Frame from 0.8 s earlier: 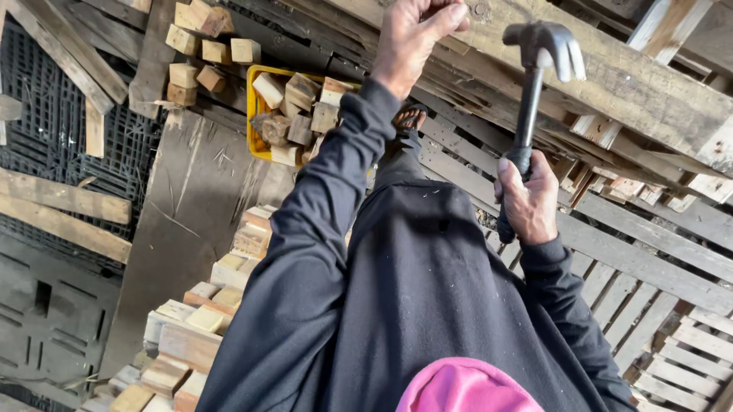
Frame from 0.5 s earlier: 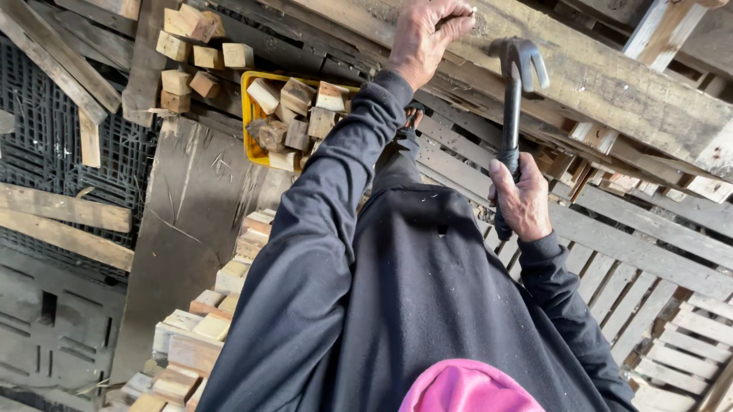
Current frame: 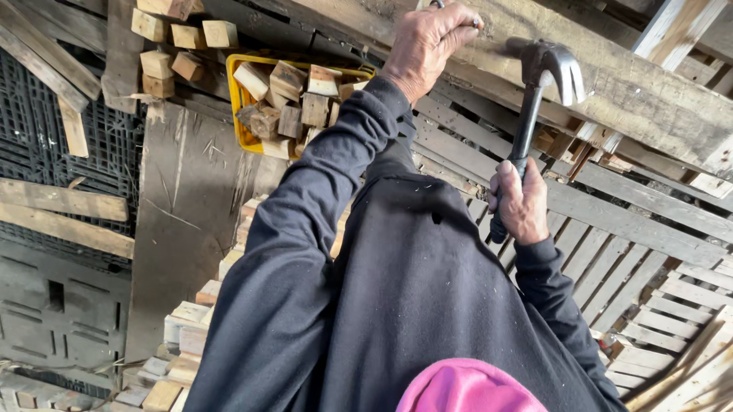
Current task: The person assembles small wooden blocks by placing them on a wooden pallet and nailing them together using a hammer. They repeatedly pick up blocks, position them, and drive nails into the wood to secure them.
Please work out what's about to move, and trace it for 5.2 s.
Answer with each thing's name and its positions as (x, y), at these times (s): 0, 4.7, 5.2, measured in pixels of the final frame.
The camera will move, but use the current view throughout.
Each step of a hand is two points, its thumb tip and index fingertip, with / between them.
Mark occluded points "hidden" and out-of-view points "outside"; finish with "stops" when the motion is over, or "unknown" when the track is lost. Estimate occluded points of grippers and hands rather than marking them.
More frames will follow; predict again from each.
claw hammer with black grip: (526, 128) (517, 105) (709, 194)
left hand: (477, 32)/(477, 25) outside outside
right hand: (506, 165)/(506, 175) (516, 139)/(519, 150) (605, 217)/(593, 175)

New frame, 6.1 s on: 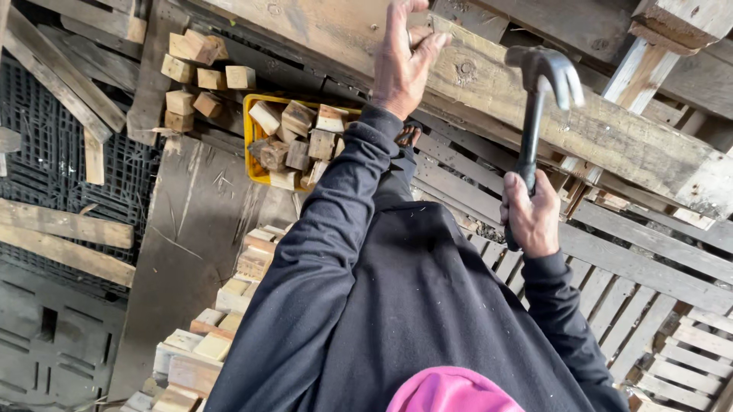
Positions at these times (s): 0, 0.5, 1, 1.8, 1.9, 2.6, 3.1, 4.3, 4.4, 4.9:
claw hammer with black grip: (530, 135) (538, 133) (673, 159) (615, 166) (729, 209) (500, 110) outside hidden hidden hidden
long weathered wooden plank: (475, 74) (475, 74) (475, 74) (475, 74) (475, 74) (468, 71) (465, 70) (462, 133) (449, 161) (415, 397)
left hand: (440, 27)/(434, 15) (459, 47)/(457, 39) (433, 4)/(439, 1) outside/(434, 19) outside/(432, 18) outside/(429, 13) (397, 21)/(400, 26) (453, 36)/(465, 37) (443, 51)/(451, 48) (401, 327)/(401, 309)
right hand: (511, 177)/(514, 188) (511, 180)/(512, 184) (587, 176)/(566, 165) (593, 172)/(574, 194) (658, 181)/(621, 171) (505, 148)/(510, 158) (578, 36)/(582, 46) (488, 118)/(473, 98) (477, 132)/(460, 114) (424, 232)/(412, 217)

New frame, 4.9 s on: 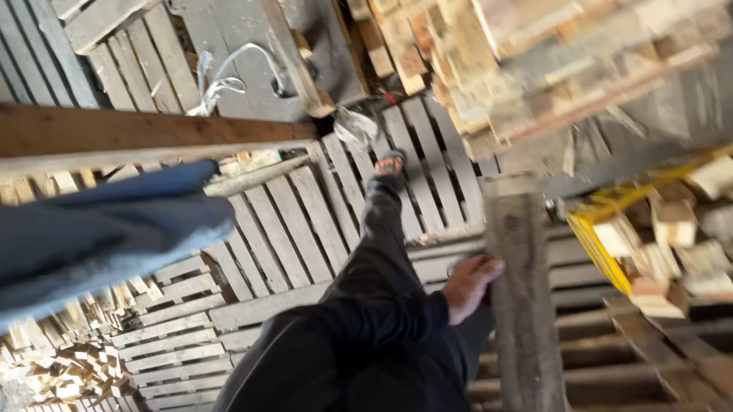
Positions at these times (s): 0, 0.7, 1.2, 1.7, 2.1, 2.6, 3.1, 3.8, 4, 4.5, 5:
long weathered wooden plank: (525, 332) (342, 36) (363, 38) (371, 48) (371, 51) (355, 9) hidden hidden hidden hidden hidden
left hand: (500, 265)/(507, 272) (379, 166)/(383, 164) (379, 149)/(378, 145) (383, 146)/(382, 148) (387, 133)/(386, 132) (395, 161)/(390, 161) (413, 189)/(417, 178) (514, 403)/(527, 405) outside outside outside
right hand: (538, 344)/(551, 335) (398, 88)/(400, 97) (389, 46)/(387, 51) (395, 100)/(414, 79) (400, 96)/(405, 78) (385, 132)/(385, 131) (447, 190)/(438, 194) outside/(514, 408) outside outside outside

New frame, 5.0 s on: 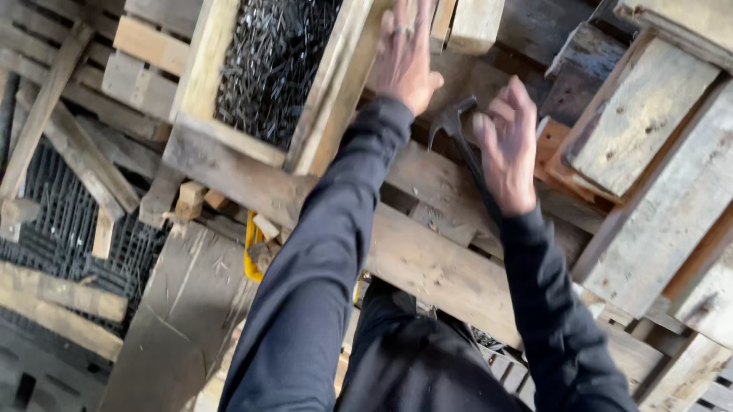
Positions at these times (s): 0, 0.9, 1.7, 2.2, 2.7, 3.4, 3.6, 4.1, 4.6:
layered wooden block with nail heads: hidden hidden (462, 291) (478, 298) (529, 357) (527, 353) (522, 347) (527, 324) (527, 324)
pale wooden block: (475, 23) (489, 230) (500, 315) (595, 365) (567, 370) (580, 371) (599, 379) (612, 395) (612, 395)
left hand: (435, 73)/(416, 1) (436, 112)/(426, 92) (446, 273)/(414, 220) (443, 302)/(460, 251) (483, 347)/(513, 312) (477, 337)/(511, 307) (472, 330)/(506, 302) (514, 285)/(548, 266) (368, 319)/(340, 310)
right hand: (478, 128)/(514, 90) (497, 257)/(519, 214) (494, 336)/(512, 295) (586, 389)/(623, 364) (569, 390)/(575, 352) (589, 387)/(592, 353) (605, 400)/(611, 359) (505, 379)/(498, 369) (467, 362)/(472, 359)

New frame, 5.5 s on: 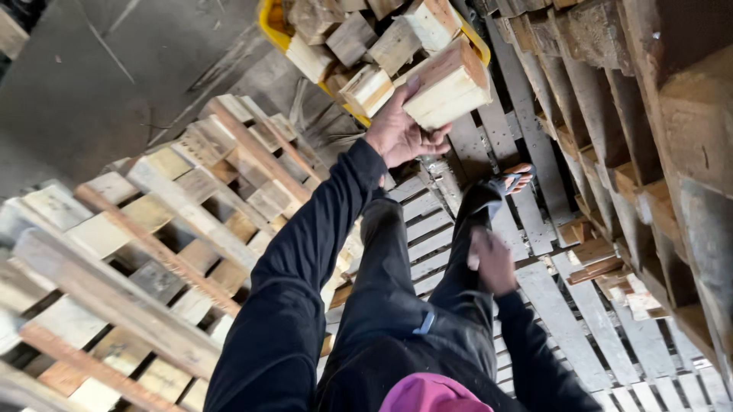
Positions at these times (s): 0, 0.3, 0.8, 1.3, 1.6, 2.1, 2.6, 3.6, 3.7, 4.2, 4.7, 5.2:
large reddish-faced wooden block: (447, 86) (508, 141) outside outside outside outside outside outside outside outside outside outside
left hand: (415, 82)/(446, 105) (462, 126)/(489, 144) outside/(732, 155) outside/(696, 80) outside outside/(708, 116) (661, 116)/(681, 67) (726, 261)/outside (732, 253)/outside (709, 258)/outside (641, 113)/outside (682, 213)/outside
right hand: (476, 231)/(475, 234) (591, 218)/(611, 144) outside outside outside (724, 200)/outside (685, 168)/outside outside outside outside (675, 255)/outside outside

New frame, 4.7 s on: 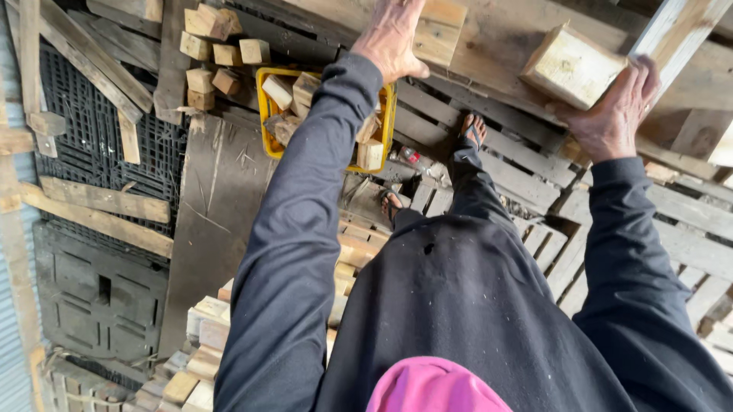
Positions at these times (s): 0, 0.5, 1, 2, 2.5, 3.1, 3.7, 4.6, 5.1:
layered wooden block with nail heads: (433, 32) (531, 74) (550, 77) (588, 84) stops
large reddish-faced wooden block: (573, 69) (725, 82) (586, 69) (450, 35) (440, 22) (448, 19) (452, 27) (441, 24) (441, 24)
left hand: (421, 66)/outside (493, 91)/(538, 33) (520, 106)/(503, 32) (418, 56)/(398, 25) (411, 57)/outside (399, 19)/(381, 10) (418, 53)/(414, 16) (365, 58)/(354, 2) (436, 70)/(431, 40)
right hand: (551, 112)/(627, 65) (671, 118)/outside (578, 150)/(612, 85) (462, 70)/(482, 18) (448, 70)/(474, 23) (460, 65)/(501, 17) (461, 70)/(494, 11) (445, 97)/(502, 10) outside

